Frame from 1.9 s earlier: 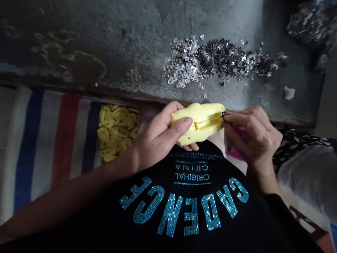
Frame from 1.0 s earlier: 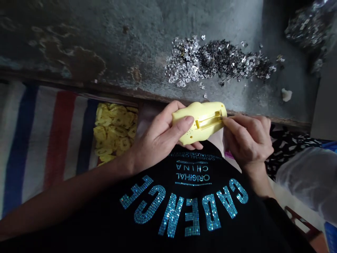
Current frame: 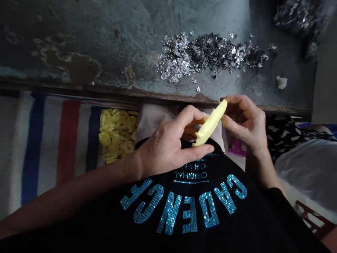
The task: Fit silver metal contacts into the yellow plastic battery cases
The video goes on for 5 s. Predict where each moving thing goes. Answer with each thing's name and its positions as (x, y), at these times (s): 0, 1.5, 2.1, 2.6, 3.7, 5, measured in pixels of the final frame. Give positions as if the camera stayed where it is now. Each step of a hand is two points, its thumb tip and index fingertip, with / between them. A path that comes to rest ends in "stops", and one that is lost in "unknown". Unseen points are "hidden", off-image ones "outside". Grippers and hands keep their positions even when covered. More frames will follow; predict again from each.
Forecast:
yellow plastic battery case: (211, 123) (205, 125) (163, 112) (177, 112) (192, 119) (193, 118)
small silver metal contact: hidden hidden (204, 92) (204, 92) (206, 116) (205, 116)
right hand: (218, 118)/(220, 106) (207, 132)/(210, 113) (206, 95)/(204, 95) (203, 90)/(207, 97) (199, 119)/(213, 119) (211, 119)/(205, 115)

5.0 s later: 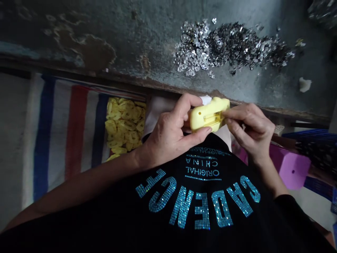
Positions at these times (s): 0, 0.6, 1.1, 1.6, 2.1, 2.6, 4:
yellow plastic battery case: (210, 115) (219, 120) (220, 124) (187, 107) (188, 105) (189, 105) (204, 105)
small silver metal contact: hidden hidden hidden (220, 67) (238, 78) (225, 86) (218, 101)
left hand: (208, 134)/(203, 110) (225, 147)/(229, 111) (213, 157)/(225, 122) (177, 125)/(177, 80) (178, 115)/(179, 82) (180, 112)/(182, 83) (196, 116)/(197, 89)
right hand: (226, 119)/(222, 113) (224, 115)/(228, 96) (226, 116)/(233, 95) (226, 69)/(221, 65) (240, 81)/(236, 82) (228, 84)/(224, 84) (225, 110)/(212, 105)

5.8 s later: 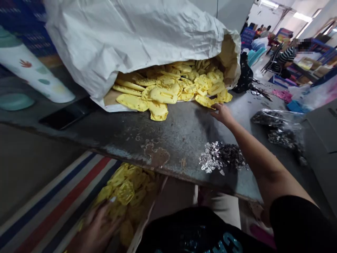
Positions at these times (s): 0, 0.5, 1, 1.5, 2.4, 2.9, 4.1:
yellow plastic battery case: (206, 102) (210, 124) (219, 169) (231, 197) (219, 190) (222, 192) (222, 193)
small silver metal contact: hidden hidden hidden hidden (263, 174) (254, 175) (256, 174)

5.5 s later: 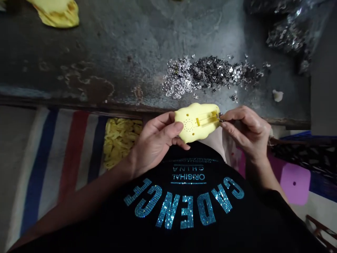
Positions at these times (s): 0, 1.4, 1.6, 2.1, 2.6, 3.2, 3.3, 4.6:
yellow plastic battery case: (197, 122) (200, 124) (200, 124) (204, 128) (206, 129) (218, 135) (219, 138) (191, 124)
left hand: (188, 124)/(186, 122) (192, 125)/(187, 129) (192, 126)/(187, 130) (191, 136)/(188, 136) (194, 137)/(189, 138) (212, 161)/(204, 162) (213, 165)/(206, 163) unknown
right hand: (221, 122)/(222, 122) (229, 123)/(223, 118) (227, 125)/(219, 118) (228, 120)/(226, 118) (227, 124)/(226, 117) (223, 125)/(225, 116) (223, 126)/(226, 117) (201, 142)/(202, 116)

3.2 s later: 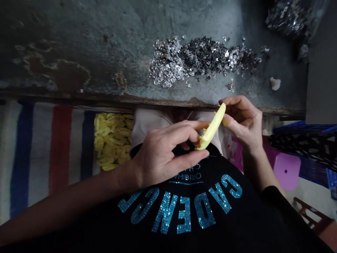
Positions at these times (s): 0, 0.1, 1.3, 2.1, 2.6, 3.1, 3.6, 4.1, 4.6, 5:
yellow plastic battery case: (212, 126) (214, 129) (183, 115) (147, 103) (168, 112) (178, 123) (177, 125) (178, 122) (198, 128) (206, 135)
small silver metal contact: hidden hidden hidden (190, 86) (186, 109) (192, 119) (192, 118) (194, 117) hidden hidden
right hand: (218, 115)/(220, 106) (218, 117)/(221, 107) (195, 134)/(196, 106) (191, 87)/(191, 88) (189, 111)/(191, 110) (191, 129)/(199, 115) (189, 129)/(202, 111) (193, 121)/(200, 104) (197, 126)/(204, 104) (207, 128)/(213, 109)

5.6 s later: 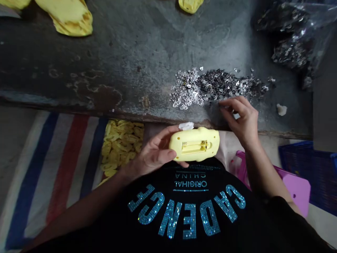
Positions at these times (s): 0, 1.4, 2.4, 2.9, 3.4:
yellow plastic battery case: (194, 145) (190, 139) (195, 139) (203, 144) (206, 143)
small silver metal contact: (219, 105) (205, 138) (208, 137) hidden hidden
left hand: (176, 156)/(182, 130) (182, 156)/(181, 126) (192, 168)/(190, 128) (198, 176)/(199, 131) (204, 177)/(207, 137)
right hand: (220, 110)/(216, 107) (209, 142)/(205, 141) (210, 139)/(213, 126) (212, 144)/(214, 124) (209, 144)/(212, 121)

